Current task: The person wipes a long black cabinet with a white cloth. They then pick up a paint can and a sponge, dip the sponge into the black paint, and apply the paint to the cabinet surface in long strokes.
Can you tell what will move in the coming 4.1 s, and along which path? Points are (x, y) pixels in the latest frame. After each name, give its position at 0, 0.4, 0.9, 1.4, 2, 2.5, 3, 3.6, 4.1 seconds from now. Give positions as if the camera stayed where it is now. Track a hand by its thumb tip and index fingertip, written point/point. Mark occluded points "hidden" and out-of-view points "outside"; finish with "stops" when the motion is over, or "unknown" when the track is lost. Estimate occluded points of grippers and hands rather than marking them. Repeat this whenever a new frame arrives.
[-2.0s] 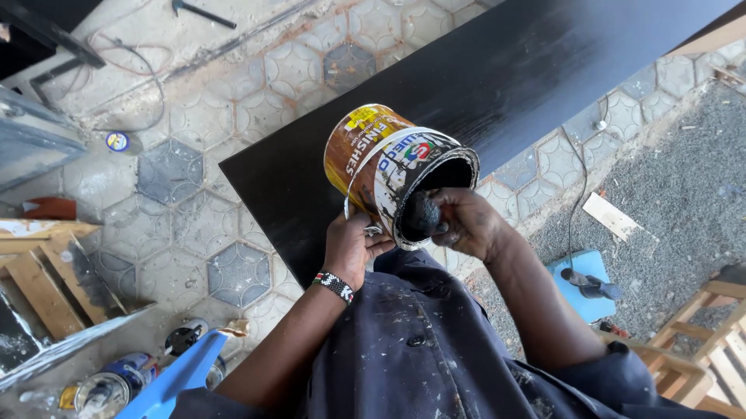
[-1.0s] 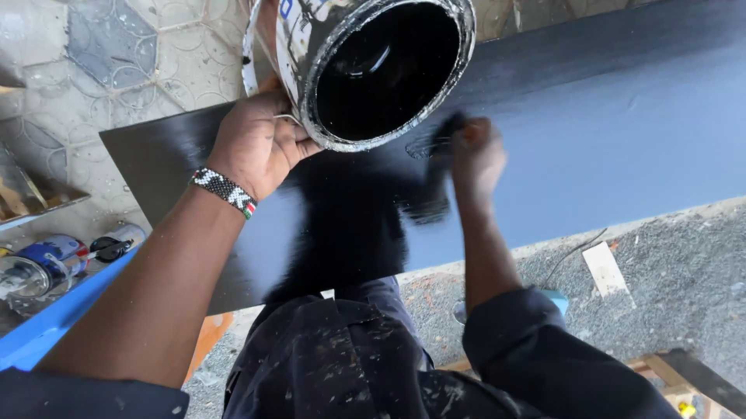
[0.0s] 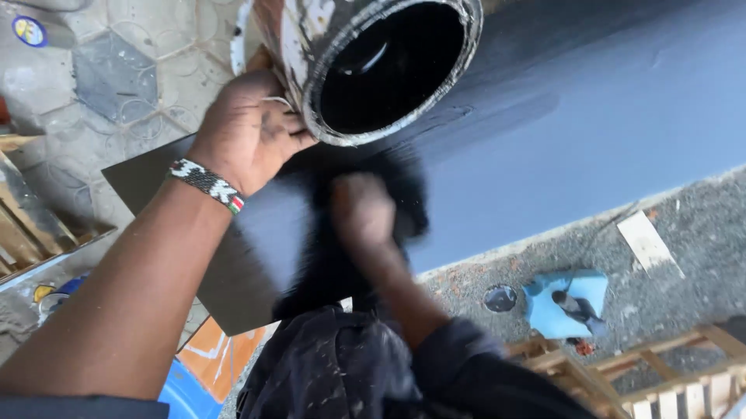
open can of black paint: (364, 56) (359, 59) (350, 39) (336, 26) (322, 20) (344, 23) (445, 48) (328, 4) (139, 149)
paint-soaked sponge: (347, 192) (455, 148) (558, 100) (500, 107) (447, 100) (278, 189) (574, 141) (530, 59) hidden
left hand: (291, 92)/(290, 55) (285, 84)/(297, 48) (280, 80)/(294, 53) (264, 55)/(288, 40) (254, 54)/(281, 36) (278, 62)/(312, 46) (376, 93)/(403, 72) (277, 87)/(297, 44) (82, 225)/(119, 192)
right hand: (349, 194)/(348, 194) (457, 144)/(454, 147) (555, 106)/(553, 95) (492, 105)/(492, 114) (449, 93)/(446, 101) (276, 189)/(282, 185) (571, 144)/(574, 141) (532, 69)/(546, 70) (249, 206)/(257, 184)

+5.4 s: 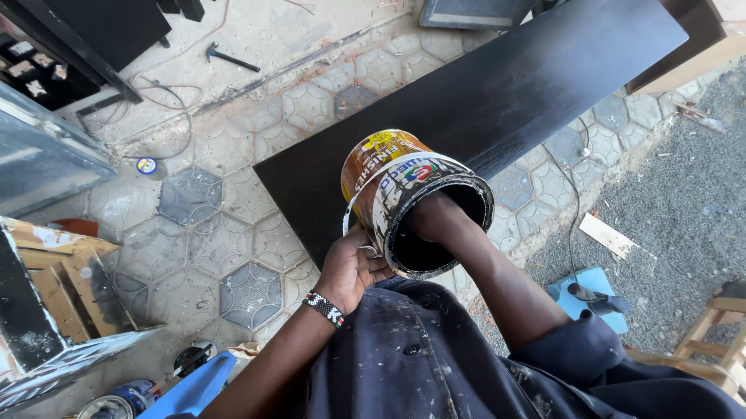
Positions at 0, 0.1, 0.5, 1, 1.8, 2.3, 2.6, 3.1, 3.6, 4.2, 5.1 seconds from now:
open can of black paint: (416, 204) (414, 203) (391, 206) (384, 202) (405, 160) (369, 103) (359, 80) (347, 58) (342, 56) (359, 56) (357, 66)
paint-soaked sponge: hidden hidden (417, 237) (418, 248) (426, 210) (447, 96) (416, 111) (386, 127) (394, 121) (477, 70) hidden
left hand: (375, 235)/(379, 227) (372, 234)/(375, 233) (360, 239)/(356, 241) (357, 232)/(351, 233) (382, 193)/(382, 185) (356, 135)/(357, 126) (351, 106)/(348, 98) (336, 79)/(337, 74) (329, 77)/(333, 74) (346, 74)/(352, 73) (335, 81)/(346, 82)
right hand: (420, 220)/(420, 216) (415, 217)/(414, 216) (425, 229)/(425, 222) (415, 232)/(401, 227) (427, 195)/(422, 194) (443, 95)/(444, 94) (420, 109)/(422, 107) (387, 127)/(389, 129) (394, 117)/(395, 121) (472, 74)/(470, 72) (347, 161)/(348, 162)

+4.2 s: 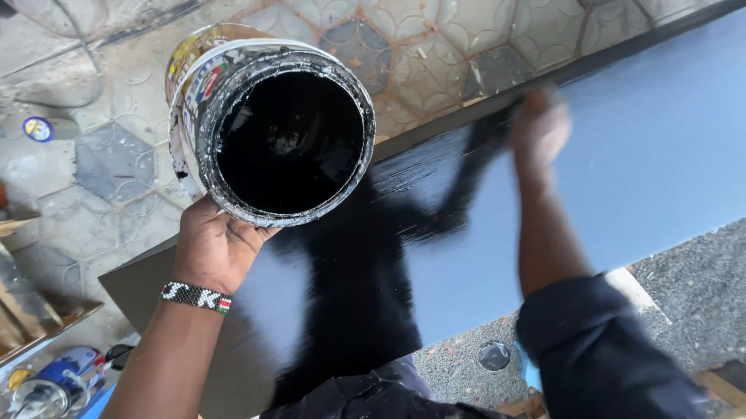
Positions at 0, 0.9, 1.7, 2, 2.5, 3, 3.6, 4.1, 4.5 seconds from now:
open can of black paint: (270, 128) (251, 166) (269, 213) (203, 284) outside outside outside outside outside
paint-soaked sponge: (533, 105) hidden (448, 176) (275, 326) outside outside outside hidden hidden
left hand: (229, 182)/(251, 165) (190, 217)/(227, 202) (231, 279)/(245, 238) (164, 350)/(185, 310) outside outside outside outside outside
right hand: (520, 109)/(519, 103) (266, 249)/(270, 245) (436, 180)/(436, 179) (274, 334)/(280, 328) outside outside outside outside outside

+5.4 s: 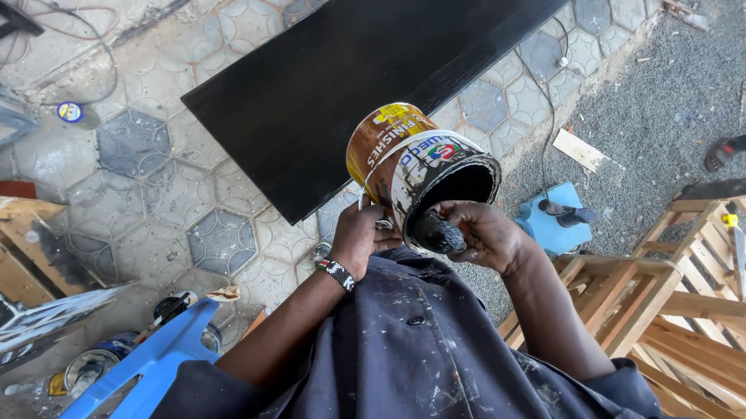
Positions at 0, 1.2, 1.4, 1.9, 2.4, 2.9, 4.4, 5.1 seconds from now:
open can of black paint: (422, 175) (482, 75) (452, 49) outside outside outside outside outside
paint-soaked sponge: (438, 233) (562, 77) (557, 49) (517, 40) (523, 34) (551, 14) (535, 27) (566, 2)
left hand: (385, 208)/(391, 204) (468, 100)/(461, 108) (437, 85)/(437, 85) (451, 16)/(451, 12) outside outside/(454, 3) outside outside
right hand: (448, 223)/(437, 208) (575, 77)/(563, 66) (567, 57)/(566, 44) (521, 38)/(520, 39) (520, 41)/(517, 40) (548, 16)/(541, 20) (535, 30)/(536, 28) outside/(556, 7)

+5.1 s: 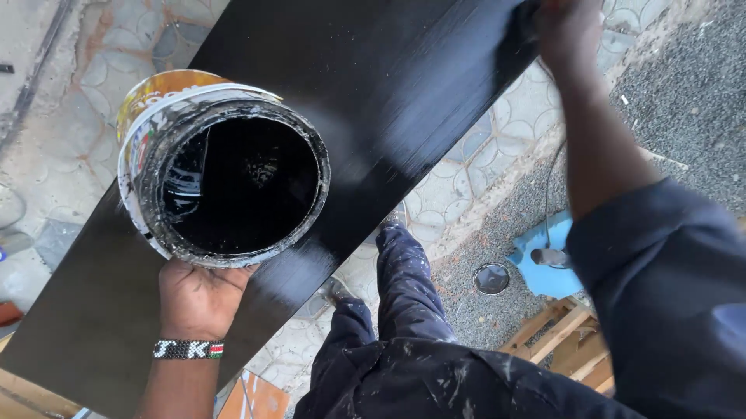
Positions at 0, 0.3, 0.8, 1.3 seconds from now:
open can of black paint: (224, 170) (199, 189) (162, 274) (230, 341)
paint-soaked sponge: (540, 17) (433, 119) (280, 308) (240, 388)
left hand: (191, 230)/(216, 208) (173, 258)/(190, 233) (143, 327)/(150, 317) (203, 384)/(210, 371)
right hand: (520, 17)/(522, 28) (428, 114)/(427, 115) (278, 323)/(275, 298) (241, 407)/(246, 368)

